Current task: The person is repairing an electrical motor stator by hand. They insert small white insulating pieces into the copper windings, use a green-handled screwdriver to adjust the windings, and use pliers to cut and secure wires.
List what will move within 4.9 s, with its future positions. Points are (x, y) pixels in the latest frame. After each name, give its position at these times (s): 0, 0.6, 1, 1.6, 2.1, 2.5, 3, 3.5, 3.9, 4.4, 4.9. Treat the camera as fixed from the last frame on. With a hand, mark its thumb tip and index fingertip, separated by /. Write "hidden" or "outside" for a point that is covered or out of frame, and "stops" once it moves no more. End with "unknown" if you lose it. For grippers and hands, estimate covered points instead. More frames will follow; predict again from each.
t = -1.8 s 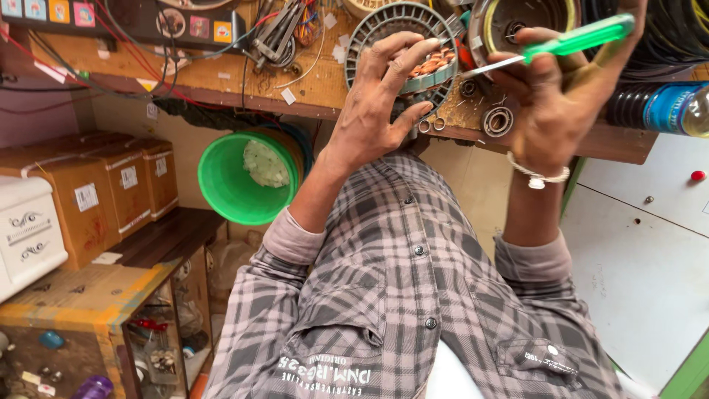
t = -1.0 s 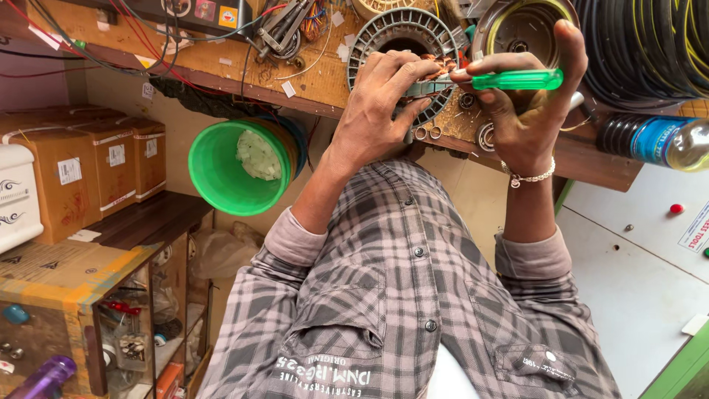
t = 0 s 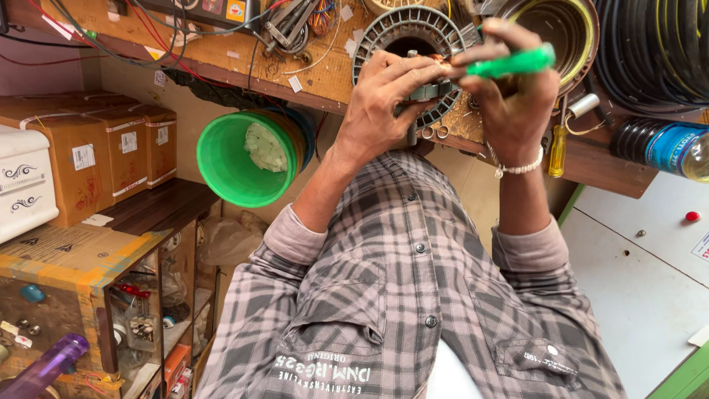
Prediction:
green-handled screwdriver: (496, 68) (532, 112) (514, 118) (498, 125) (497, 130) (504, 93) (528, 106) (499, 116) (493, 133) (508, 132) (497, 90)
left hand: (429, 106)/(442, 67) (432, 116)/(440, 63) (432, 106)/(442, 66) (437, 102)/(442, 67) (437, 99)/(437, 66) (429, 101)/(431, 68) (424, 100)/(416, 61) (426, 108)/(432, 56) (438, 103)/(441, 65) (434, 106)/(428, 49) (431, 110)/(432, 61)
right hand: (460, 76)/(494, 31) (500, 110)/(528, 79) (491, 114)/(511, 99) (477, 125)/(489, 104) (479, 126)/(488, 108) (479, 99)/(488, 81) (508, 101)/(511, 88) (474, 114)/(485, 95) (468, 126)/(480, 109) (480, 118)/(492, 101) (465, 90)/(480, 72)

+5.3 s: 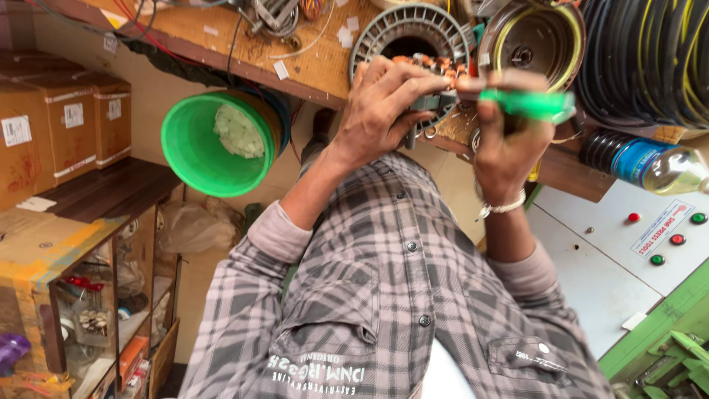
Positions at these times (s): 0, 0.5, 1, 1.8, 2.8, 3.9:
green-handled screwdriver: (512, 101) (526, 89) (495, 95) (465, 84) hidden (471, 83)
copper-wound motor stator: (425, 86) (429, 92) (452, 88) (443, 88) (418, 91) (410, 77)
left hand: (436, 115)/(447, 76) (437, 119)/(447, 83) (465, 133)/(488, 79) (469, 123)/(489, 78) (405, 87)/(379, 34) (358, 154)/(358, 138)
right hand: (479, 93)/(496, 77) (503, 83)/(503, 70) (476, 106)/(476, 105) (447, 94)/(461, 97) (435, 125)/(465, 95) (506, 120)/(503, 116)

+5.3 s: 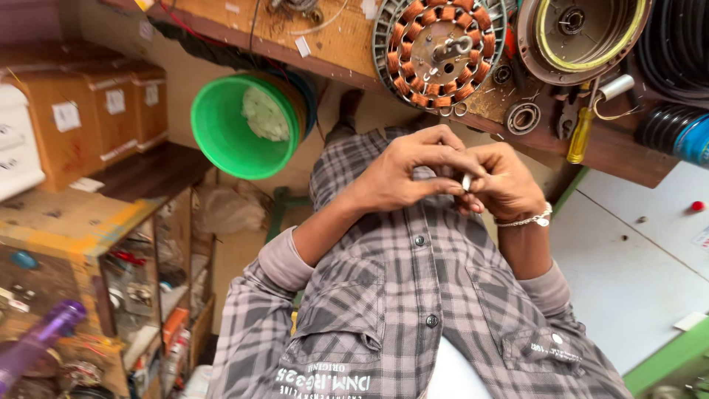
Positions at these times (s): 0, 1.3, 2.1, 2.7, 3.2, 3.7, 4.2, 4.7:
copper-wound motor stator: (441, 51) (441, 51) (441, 51) (492, 70) (485, 66) (464, 65) (470, 70) (463, 64)
small white insulating piece: (466, 182) (483, 180) (476, 174) (516, 174) (536, 142) (534, 115) (528, 107) (547, 119)
left hand: (458, 191)/(477, 168) (481, 176)/(484, 172) (479, 171)/(477, 170) (536, 77)/(529, 60) (508, 105)/(517, 61) (477, 120)/(473, 110) (458, 84)/(468, 73) (467, 107)/(472, 85)
right hand: (473, 183)/(460, 181) (483, 177)/(488, 171) (478, 176)/(481, 172) (523, 173)/(522, 176) (545, 142)/(548, 146) (540, 116)/(544, 119) (533, 108)/(540, 110) (553, 119)/(559, 123)

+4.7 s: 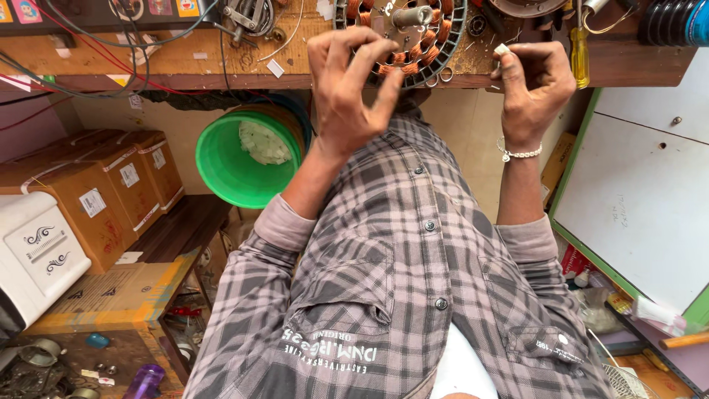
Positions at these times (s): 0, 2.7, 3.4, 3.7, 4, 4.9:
copper-wound motor stator: (401, 27) (400, 51) (389, 20) (388, 24) (386, 30) (367, 35)
left hand: (397, 68)/(389, 44) (364, 67)/(363, 62) (397, 18)/outside unknown
right hand: (507, 49)/(515, 51) (428, 70)/(432, 57) (489, 51)/(484, 60) (456, 76)/(454, 77) (441, 114)/(444, 105) (462, 61)/(466, 69)

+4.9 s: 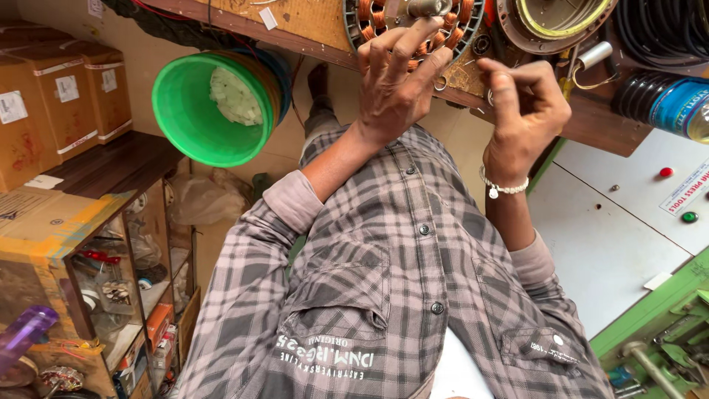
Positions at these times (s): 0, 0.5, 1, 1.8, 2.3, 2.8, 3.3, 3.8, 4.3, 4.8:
copper-wound motor stator: (415, 20) (408, 21) (410, 15) (417, 20) (418, 16) (417, 3) (420, 4) (423, 4) (414, 4) outside
left hand: (442, 63)/(448, 48) (447, 60)/(446, 34) (448, 63)/(448, 39) (446, 65)/(453, 55) (446, 64)/(453, 52) (445, 61)/(453, 46) (444, 64)/(455, 51) (451, 62)/(458, 50) (449, 59)/(452, 48) outside
right hand: (497, 75)/(497, 83) (454, 69)/(465, 67) (457, 65)/(464, 65) (458, 127)/(455, 87) (470, 84)/(489, 46) (448, 110)/(451, 88) (473, 82)/(484, 36) (493, 65)/(507, 44) (526, 99)/(524, 102) (595, 69)/(578, 78)

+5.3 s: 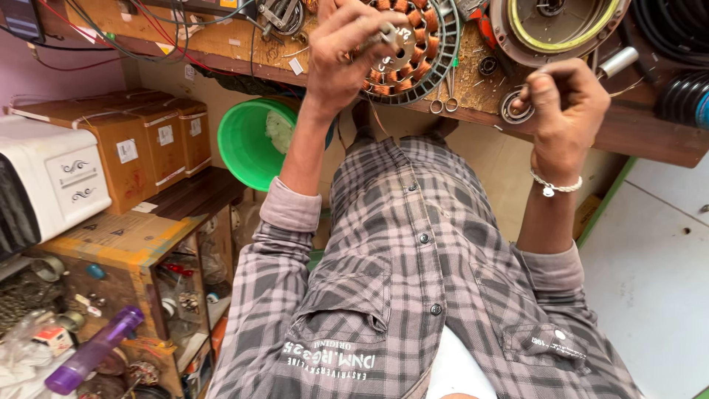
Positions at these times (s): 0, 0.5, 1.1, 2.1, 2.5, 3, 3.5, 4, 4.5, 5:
copper-wound motor stator: (392, 47) (408, 47) (417, 49) (426, 44) (441, 40) (441, 40) (441, 40) (428, 45) (429, 55) (425, 53)
left hand: (400, 49)/(399, 16) (406, 67)/(405, 28) (420, 52)/(417, 19) (404, 69)/(400, 64) (374, 63)/(375, 54) (443, 108)/(436, 93) (479, 137)/(482, 130) (441, 102)/(443, 72) (444, 105)/(445, 94) (440, 99)/(438, 71)
right hand: (539, 74)/(536, 85) (457, 59)/(451, 53) (433, 68)/(436, 54) (427, 88)/(432, 72) (538, 85)/(524, 87) (534, 121)/(522, 123) (490, 146)/(493, 138) (502, 149)/(500, 147) (482, 144)/(495, 143) (453, 102)/(463, 103)

